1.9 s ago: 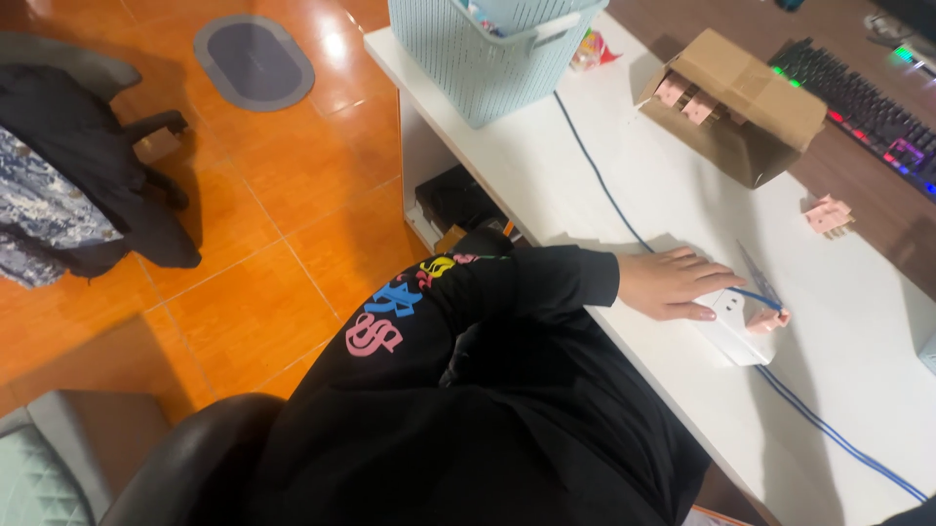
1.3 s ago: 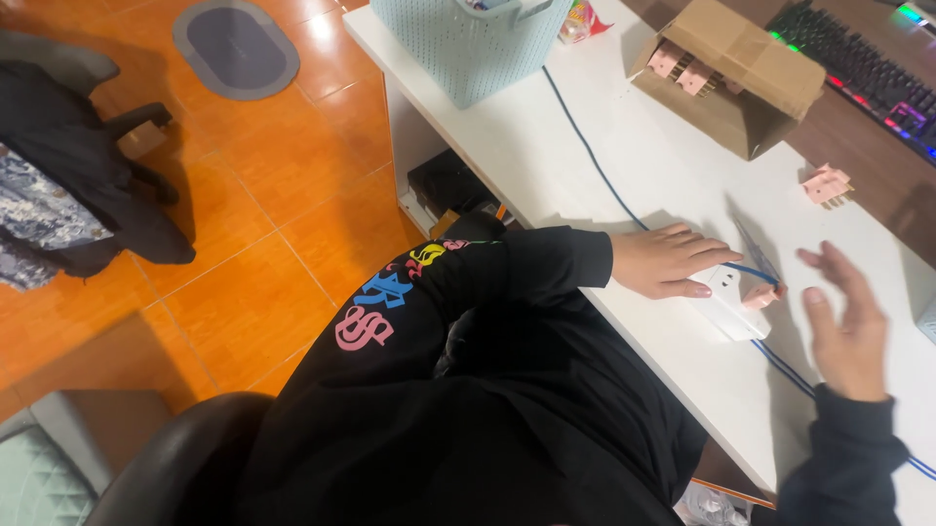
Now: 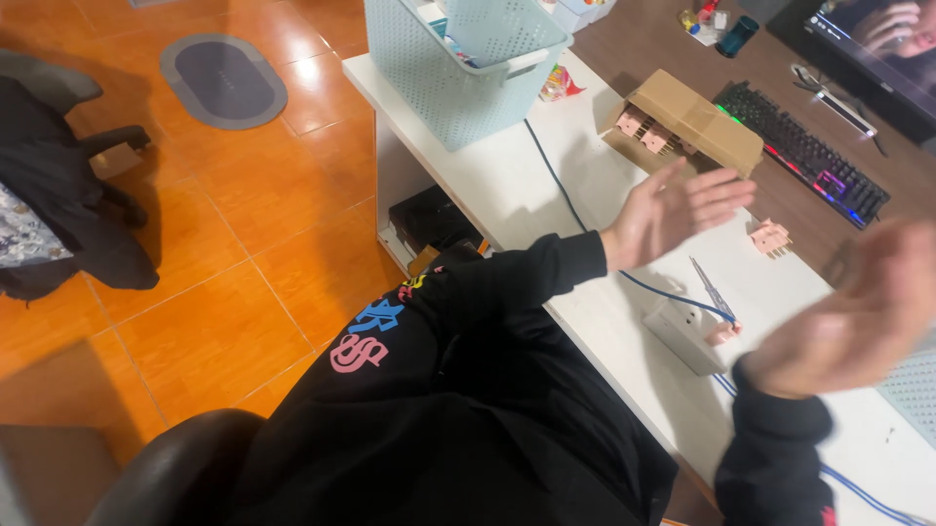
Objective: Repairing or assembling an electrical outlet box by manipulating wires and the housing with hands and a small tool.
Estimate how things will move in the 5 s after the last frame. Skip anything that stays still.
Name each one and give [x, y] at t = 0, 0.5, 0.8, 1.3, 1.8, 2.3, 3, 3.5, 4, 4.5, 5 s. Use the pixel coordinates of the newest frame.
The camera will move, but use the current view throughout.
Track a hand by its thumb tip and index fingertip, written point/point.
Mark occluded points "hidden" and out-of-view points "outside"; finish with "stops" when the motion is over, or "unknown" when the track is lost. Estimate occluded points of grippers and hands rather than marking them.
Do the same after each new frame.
left hand: [683, 157]/[741, 173] [682, 172]/[726, 207] [673, 180]/[721, 221] [664, 196]/[724, 218] [661, 205]/[721, 234] [671, 165]/[729, 176] [665, 166]/[730, 179] [639, 191]/[680, 206] [639, 171]/[694, 183] [646, 178]/[692, 199] [638, 211]/[681, 229]
right hand: [867, 298]/[902, 254] [654, 256]/[687, 213] [650, 267]/[689, 224] [708, 351]/[744, 338] [592, 290]/[625, 241] [848, 385]/[859, 381] [669, 296]/[732, 252] [626, 298]/[641, 249] [827, 490]/[855, 464] [584, 268]/[619, 225] [628, 308]/[652, 259]

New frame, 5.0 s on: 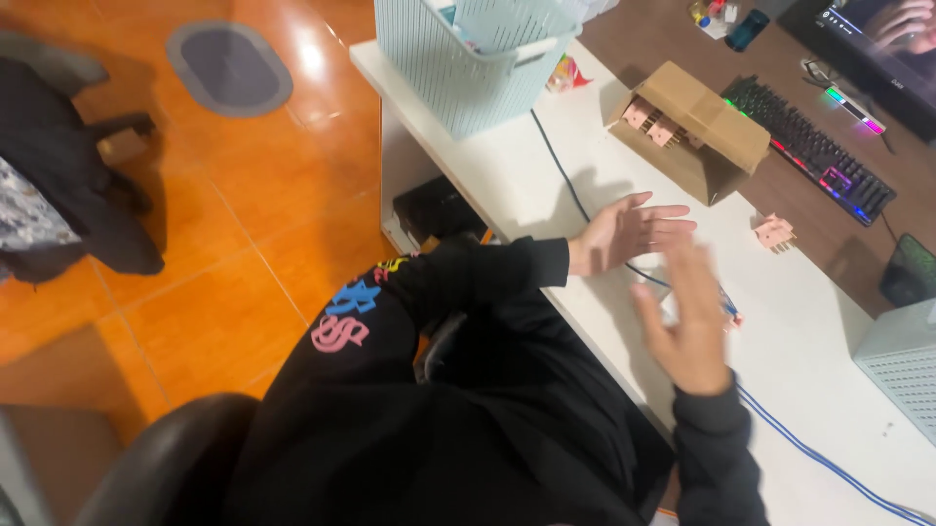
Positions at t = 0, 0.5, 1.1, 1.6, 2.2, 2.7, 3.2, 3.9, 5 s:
left hand: [647, 193]/[690, 211] [652, 185]/[709, 212] [659, 322]/[699, 283] [665, 316]/[691, 283] [698, 246]/[717, 219] [683, 200]/[736, 221] [666, 325]/[690, 292] stops
right hand: [637, 289]/[663, 239] [580, 279]/[628, 227] [684, 323]/[715, 277] [682, 324]/[719, 276] [729, 300]/[749, 258] [716, 272]/[752, 223] [856, 333]/[809, 284] [717, 308]/[732, 268] [796, 306]/[764, 285]

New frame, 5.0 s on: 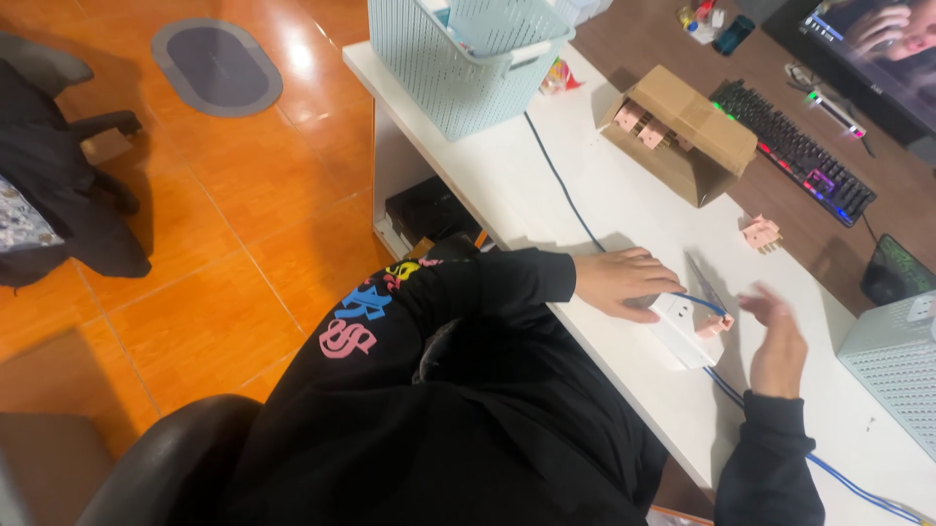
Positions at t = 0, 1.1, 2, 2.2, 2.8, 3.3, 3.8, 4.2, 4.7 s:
right hand: [787, 307]/[756, 287] [703, 311]/[696, 290] [732, 323]/[743, 286] [696, 331]/[713, 301] [682, 329]/[697, 340] [723, 316]/[750, 275] [894, 305]/[903, 255] [695, 332]/[708, 304] [684, 331]/[702, 300]

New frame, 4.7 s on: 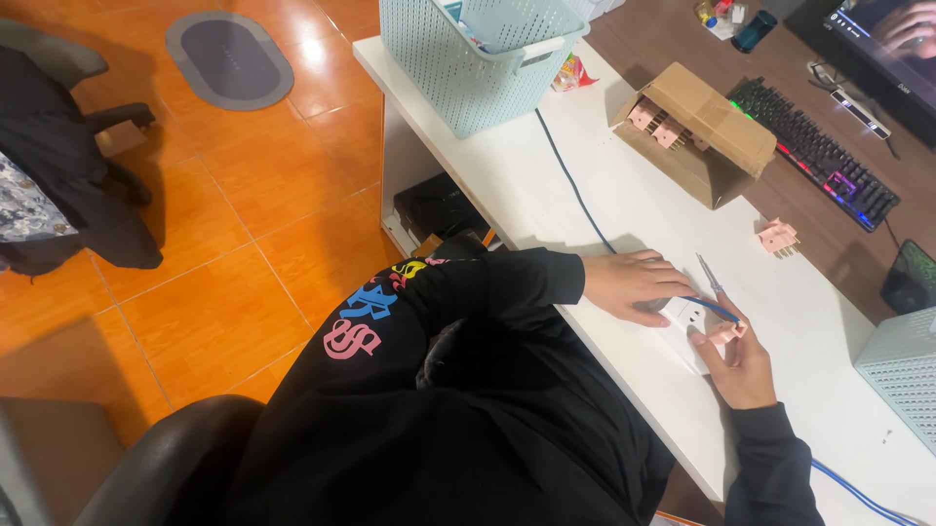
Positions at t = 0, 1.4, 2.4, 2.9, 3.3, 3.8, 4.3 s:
right hand: [696, 337]/[715, 306] [834, 342]/[847, 303] [814, 343]/[829, 301] [850, 350]/[823, 305] [750, 343]/[731, 321] [738, 339]/[731, 309] [928, 367]/[898, 302]

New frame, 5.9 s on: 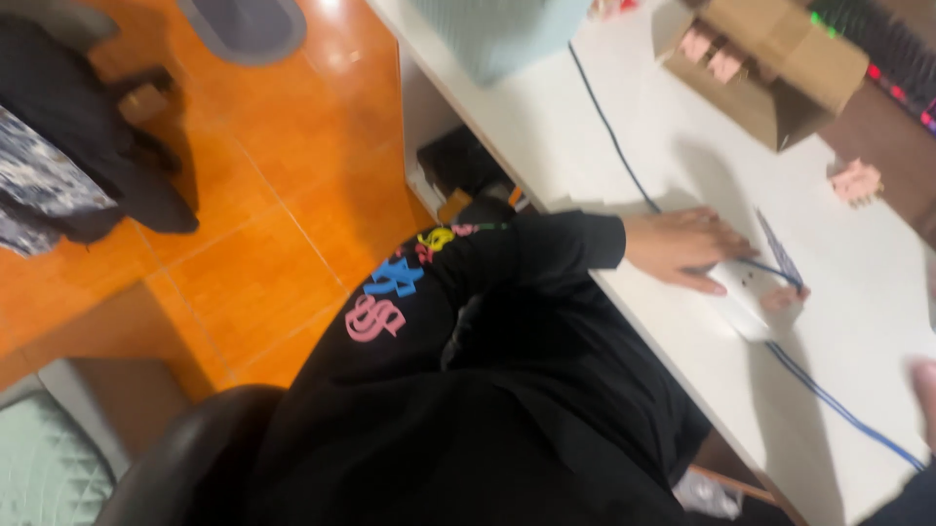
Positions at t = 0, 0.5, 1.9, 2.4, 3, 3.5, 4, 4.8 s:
left hand: [727, 299]/[757, 254] [722, 288]/[761, 249] [720, 292]/[756, 252] [724, 291]/[761, 252] [721, 288]/[758, 249] [721, 289]/[759, 249] [718, 292]/[755, 253] [713, 282]/[759, 250]
right hand: [866, 322]/[899, 273] [749, 300]/[770, 293] [897, 333]/[921, 276] [742, 309]/[766, 291] [737, 305]/[770, 307] [758, 305]/[809, 274] [902, 417]/[911, 322] [756, 292]/[799, 245]

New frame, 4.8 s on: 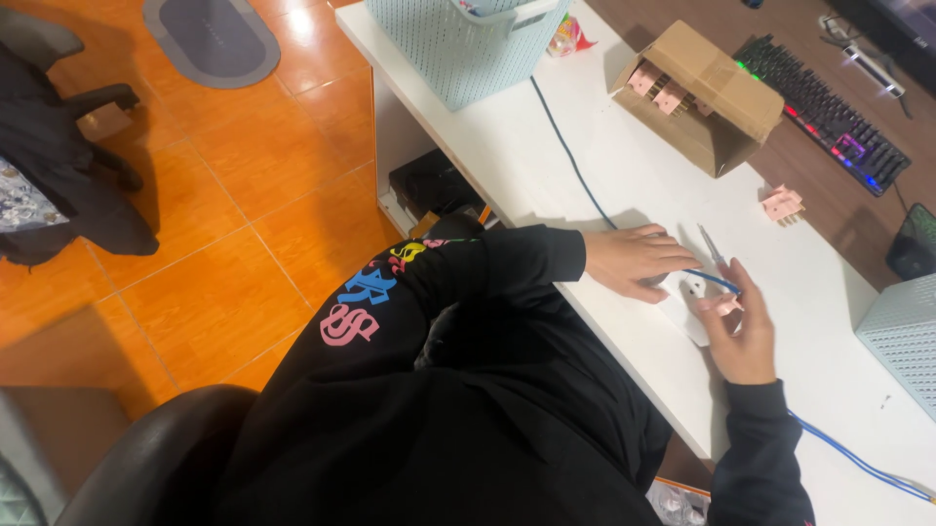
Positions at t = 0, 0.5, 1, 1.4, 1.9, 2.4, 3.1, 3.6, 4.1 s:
left hand: [664, 299]/[701, 269] [696, 287]/[726, 236] [702, 319]/[742, 294] [663, 375]/[678, 369] [702, 355]/[718, 351] [710, 173]/[752, 186] [720, 218]/[748, 229] [674, 311]/[707, 270] [675, 309]/[703, 273]
right hand: [701, 307]/[734, 263] [888, 296]/[911, 247] [634, 340]/[628, 314] [608, 422]/[612, 440] [608, 375]/[606, 386] [768, 269]/[766, 252] [712, 267]/[723, 237] [699, 300]/[723, 264] [883, 267]/[931, 227]

